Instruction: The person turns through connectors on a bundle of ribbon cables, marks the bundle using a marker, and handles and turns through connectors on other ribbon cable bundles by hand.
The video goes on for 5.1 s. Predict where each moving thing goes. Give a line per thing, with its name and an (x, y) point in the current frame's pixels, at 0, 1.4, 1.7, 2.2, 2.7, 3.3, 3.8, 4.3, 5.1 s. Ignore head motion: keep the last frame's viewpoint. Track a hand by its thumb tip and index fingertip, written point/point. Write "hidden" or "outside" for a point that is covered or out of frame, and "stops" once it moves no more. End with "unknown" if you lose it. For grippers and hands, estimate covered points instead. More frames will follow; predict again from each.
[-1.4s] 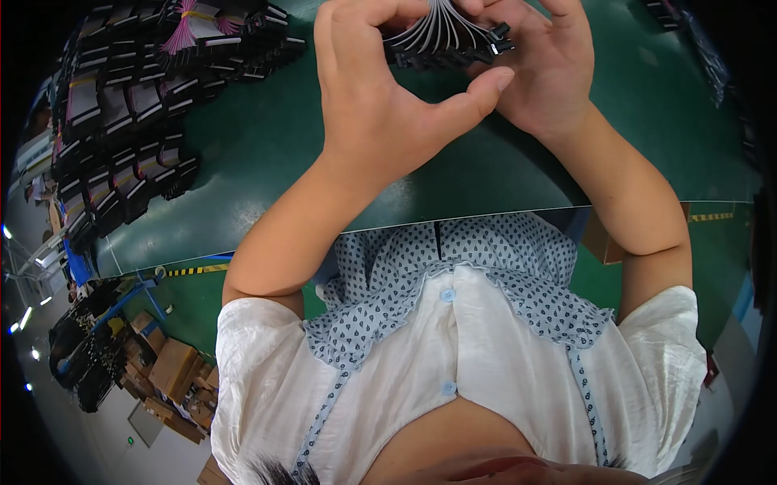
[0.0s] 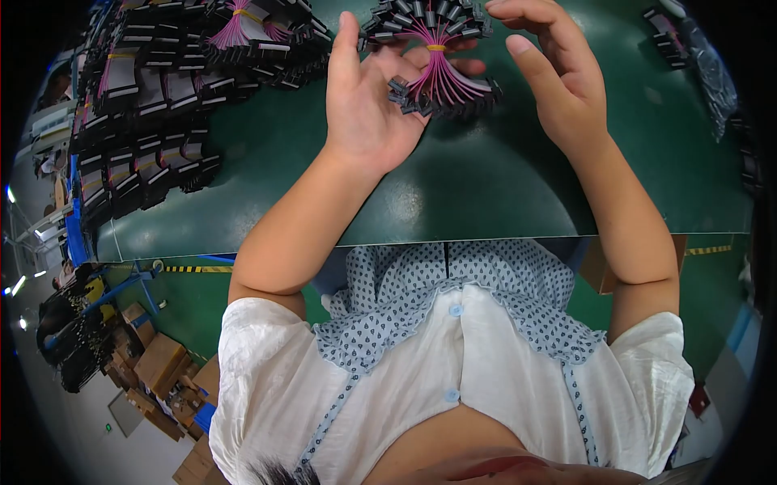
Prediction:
banded ribbon cable bundle: (436, 51) (476, 87) (484, 95) (483, 103) (460, 63) (414, 46) (418, 52) (432, 51) (441, 52)
left hand: (332, 19)/(441, 28) (385, 21)/(494, 60) (393, 28)/(495, 93) (410, 31)/(496, 67) (375, 25)/(464, 40) (319, 22)/(408, 4) (313, 22)/(413, 7) (298, 29)/(422, 5) (298, 34)/(434, 8)
right hand: (512, 43)/(501, 15) (529, 45)/(490, 19) (523, 48)/(482, 25) (500, 65)/(467, 36) (531, 37)/(515, 1) (488, 63)/(458, 35) (471, 82)/(458, 34) (463, 93)/(468, 29) (448, 104)/(475, 35)

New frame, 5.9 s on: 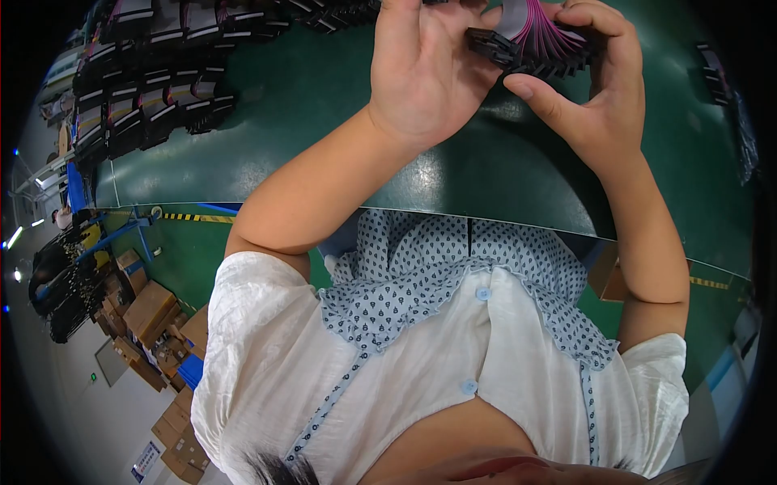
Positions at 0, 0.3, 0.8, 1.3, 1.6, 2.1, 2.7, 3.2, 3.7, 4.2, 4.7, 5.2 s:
banded ribbon cable bundle: (531, 24) (528, 21) (515, 6) (517, 4) (518, 5) (527, 18) (533, 34) (530, 27) (511, 10) (519, 16) (535, 42) (538, 37)
left hand: outside outside outside outside outside outside outside outside outside outside (546, 51)/(531, 35) (545, 52)/(534, 29)
right hand: (511, 94)/(568, 16) (517, 89)/(572, 10) (577, 47)/(578, 1) (593, 38)/outside (592, 38)/outside (580, 51)/(560, 10) (568, 48)/(537, 8) (578, 40)/outside (581, 41)/(571, 26) (572, 14)/outside (547, 23)/outside (546, 21)/outside

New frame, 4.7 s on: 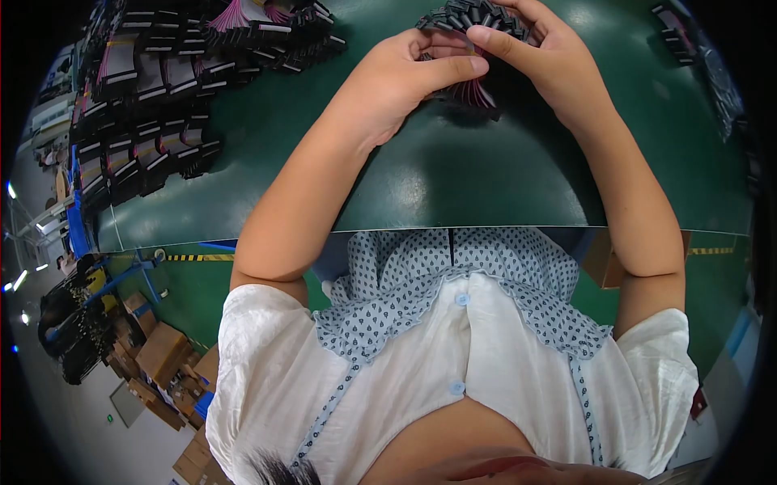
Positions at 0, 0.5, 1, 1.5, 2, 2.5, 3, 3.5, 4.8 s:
banded ribbon cable bundle: (474, 51) (476, 46) (449, 20) (472, 21) (476, 26) (468, 25) (491, 33) (484, 19) (472, 28)
left hand: (483, 58)/(473, 44) (482, 59)/(474, 38) (420, 4)/(445, 13) outside (420, 12)/outside (476, 43)/outside (470, 55)/outside (426, 7)/outside (457, 38)/outside
right hand: (478, 31)/(471, 0) (477, 28)/outside (518, 2)/outside (465, 49)/(454, 3) (517, 5)/(459, 19) outside/(456, 14) outside/(508, 9) outside/(478, 9) (513, 20)/(457, 13)

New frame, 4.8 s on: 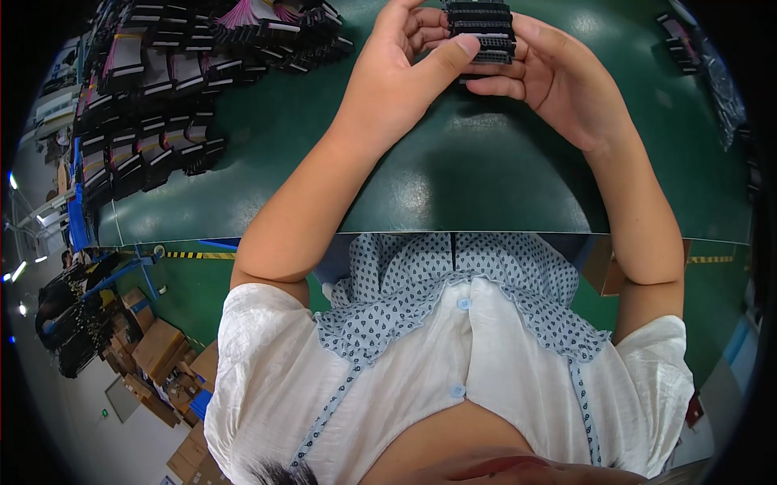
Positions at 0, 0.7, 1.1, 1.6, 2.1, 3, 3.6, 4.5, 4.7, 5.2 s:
banded ribbon cable bundle: (481, 34) (484, 45) (484, 50) (479, 56) (485, 54) (510, 34) (487, 36) (489, 57) (483, 76) (517, 58)
left hand: (466, 44)/outside (474, 49)/outside (470, 47)/outside (450, 37)/outside (476, 75)/outside (430, 25)/outside (484, 51)/outside (470, 136)/outside (450, 140)/outside (398, 11)/(457, 4)
right hand: (523, 28)/(466, 19) (519, 38)/(476, 18) (522, 34)/(481, 24) (500, 65)/(482, 38) (523, 47)/(487, 34) (529, 55)/(487, 24) (510, 65)/(473, 41) (509, 128)/(466, 59) (497, 151)/(465, 65) (660, 72)/(546, 93)

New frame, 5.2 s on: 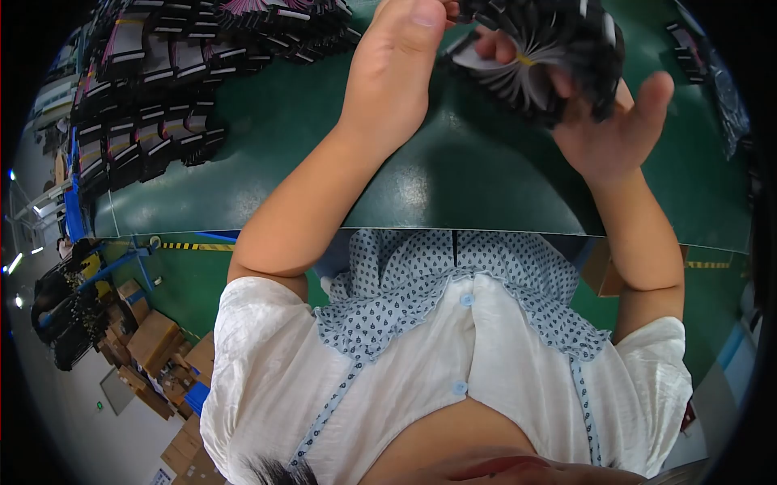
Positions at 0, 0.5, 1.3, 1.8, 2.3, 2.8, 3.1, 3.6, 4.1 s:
banded ribbon cable bundle: (534, 58) (532, 51) (528, 67) (506, 90) (490, 110) (484, 128) (482, 124) (480, 112) (487, 81)
left hand: (417, 3)/outside (434, 7)/outside (427, 20)/(442, 2) (405, 22)/(434, 26) (426, 47)/(449, 33) (420, 58)/(453, 44) (403, 55)/(442, 43) (388, 29)/(434, 20) outside
right hand: (674, 84)/(561, 95) (619, 20)/(589, 83) (618, 26)/(584, 95) (588, 25)/(555, 108) (546, 32)/(498, 100) (544, 37)/(467, 100) (534, 38)/(496, 107) (551, 43)/(525, 116) (558, 32)/(535, 89)

